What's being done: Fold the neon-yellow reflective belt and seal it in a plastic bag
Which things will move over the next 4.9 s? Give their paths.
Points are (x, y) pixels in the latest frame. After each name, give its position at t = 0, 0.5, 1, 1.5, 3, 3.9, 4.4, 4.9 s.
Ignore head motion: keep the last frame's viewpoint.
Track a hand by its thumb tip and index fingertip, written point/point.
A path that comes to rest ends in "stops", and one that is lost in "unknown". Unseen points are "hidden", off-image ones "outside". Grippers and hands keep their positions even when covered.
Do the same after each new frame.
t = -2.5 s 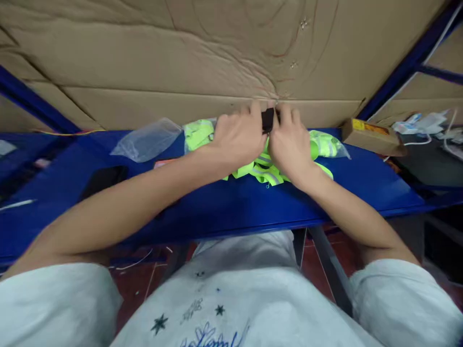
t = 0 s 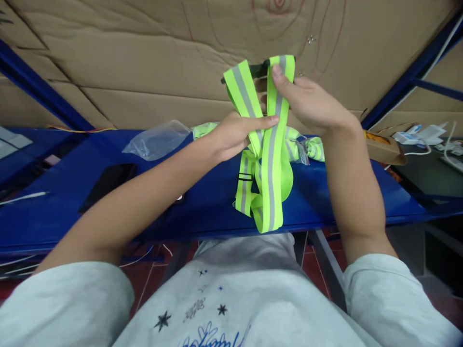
neon-yellow reflective belt: (266, 145) (263, 164) (265, 157) (257, 166) (255, 128) (260, 118) (252, 136) (267, 124)
left hand: (278, 118)/(282, 115) (282, 151)/(281, 141) (286, 150)/(287, 140) (272, 146)/(273, 136) (280, 141)/(287, 132) (281, 150)/(285, 138) (274, 150)/(277, 136) (278, 166)/(284, 149)

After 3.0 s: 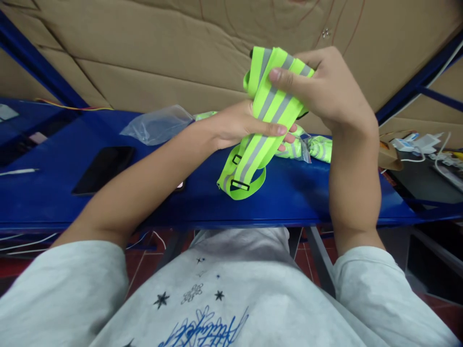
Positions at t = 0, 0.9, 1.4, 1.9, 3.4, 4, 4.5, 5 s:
neon-yellow reflective belt: (266, 118) (272, 108) (260, 127) (278, 115) (265, 128) (265, 124) (276, 105) (274, 105)
left hand: (291, 133)/(297, 126) (290, 142)/(293, 131) (283, 143)/(286, 129) (285, 159)/(291, 143) (283, 150)/(284, 136) (280, 148)/(282, 139) (279, 145)/(280, 133) (279, 141)/(283, 123)
right hand: (264, 72)/(276, 95) (283, 56)/(282, 81) unknown

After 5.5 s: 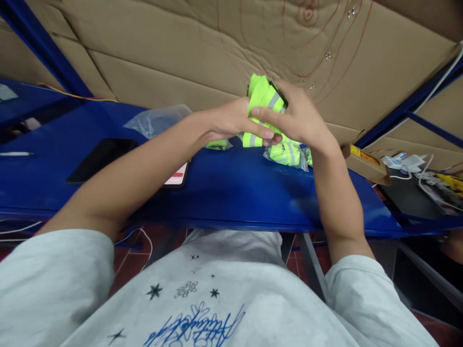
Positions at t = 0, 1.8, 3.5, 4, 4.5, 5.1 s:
neon-yellow reflective belt: (263, 109) (290, 120) (264, 149) (263, 147) (241, 152) (250, 152)
clear plastic zip bag: (158, 120) (172, 113) (244, 150) (246, 153) (244, 149) (252, 146)
left hand: (280, 138)/(279, 132) (204, 107)/(190, 74) (257, 166)/(267, 137) (263, 163)/(267, 135) (268, 149)/(271, 125) (264, 135)/(266, 132)
right hand: (253, 112)/(258, 103) (282, 126)/(286, 120) (256, 151)/(264, 138) (253, 139)/(268, 133) (262, 130)/(250, 136) (271, 141)/(274, 146)

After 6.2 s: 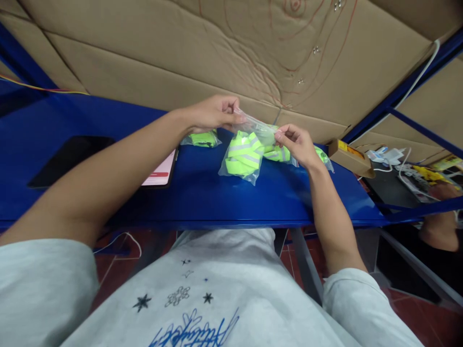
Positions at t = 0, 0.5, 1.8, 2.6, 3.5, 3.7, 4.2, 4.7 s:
neon-yellow reflective belt: (243, 155) (245, 158) (251, 163) (253, 174) (246, 181) (245, 181) (244, 184) (244, 186)
clear plastic zip bag: (246, 148) (247, 151) (252, 157) (252, 170) (246, 178) (244, 179) (243, 183) (244, 186)
right hand: (275, 135)/(277, 137) (272, 133)/(276, 137) (271, 138)/(274, 139) (263, 146)/(266, 146) (253, 151)/(258, 154) (257, 156)/(261, 161) (253, 163)/(258, 166) (252, 166)/(259, 169)

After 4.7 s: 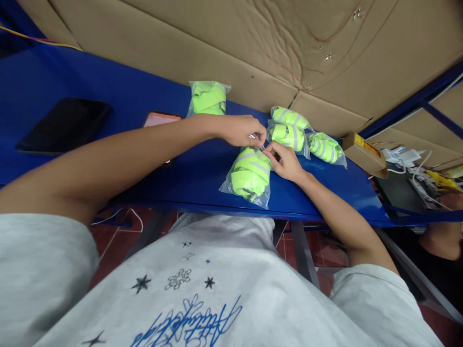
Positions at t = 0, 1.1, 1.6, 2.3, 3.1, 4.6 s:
left hand: (259, 146)/(259, 149) (252, 142)/(253, 143) (248, 137)/(251, 141) (259, 142)/(261, 144) (261, 143)/(259, 148) (260, 145)/(260, 149)
right hand: (262, 153)/(267, 158) (262, 154)/(268, 157) (265, 155)/(269, 157) (267, 151)/(269, 150) (267, 148)/(269, 147) (270, 148)/(268, 149)

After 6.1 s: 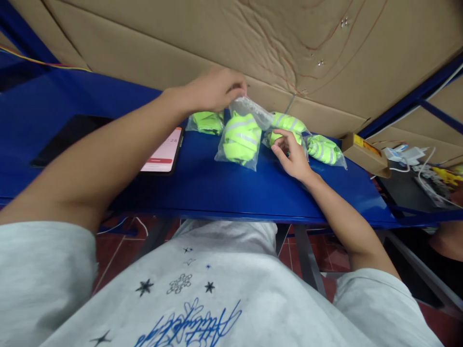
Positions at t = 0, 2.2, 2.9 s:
neon-yellow reflective belt: (241, 139) (239, 118) (239, 118)
clear plastic zip bag: (242, 133) (239, 116) (239, 116)
left hand: (244, 95)/(245, 100) (173, 94)/(174, 102) (179, 109)/(175, 116)
right hand: (272, 148)/(271, 134) (232, 143)/(233, 146) (233, 143)/(233, 145)

